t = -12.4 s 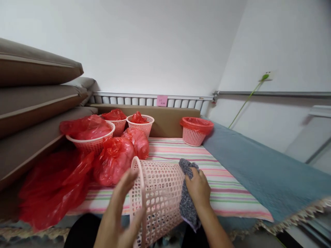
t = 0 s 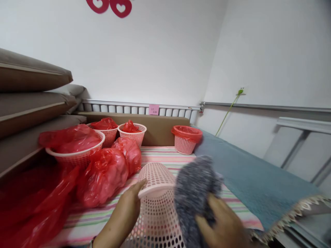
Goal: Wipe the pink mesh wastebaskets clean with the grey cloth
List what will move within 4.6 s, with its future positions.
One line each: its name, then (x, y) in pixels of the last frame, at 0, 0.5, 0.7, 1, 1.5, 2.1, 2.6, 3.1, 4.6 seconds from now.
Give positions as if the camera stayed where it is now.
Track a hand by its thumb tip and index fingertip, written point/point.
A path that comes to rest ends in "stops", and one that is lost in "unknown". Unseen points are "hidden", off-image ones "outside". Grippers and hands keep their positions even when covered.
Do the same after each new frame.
pink mesh wastebasket: (157, 205) (168, 208) (168, 206) (163, 197) (160, 197) (149, 202) (138, 205) (138, 210) (132, 206)
grey cloth: hidden (150, 185) (147, 181) (169, 179) (167, 181) (161, 179) (167, 184) (149, 173) (157, 185)
left hand: (137, 198)/(148, 180) (146, 196)/(152, 189) (143, 196)/(149, 186) (132, 200)/(139, 181) (133, 192)/(138, 178) (133, 174)/(140, 167) (112, 183)/(116, 175) unknown

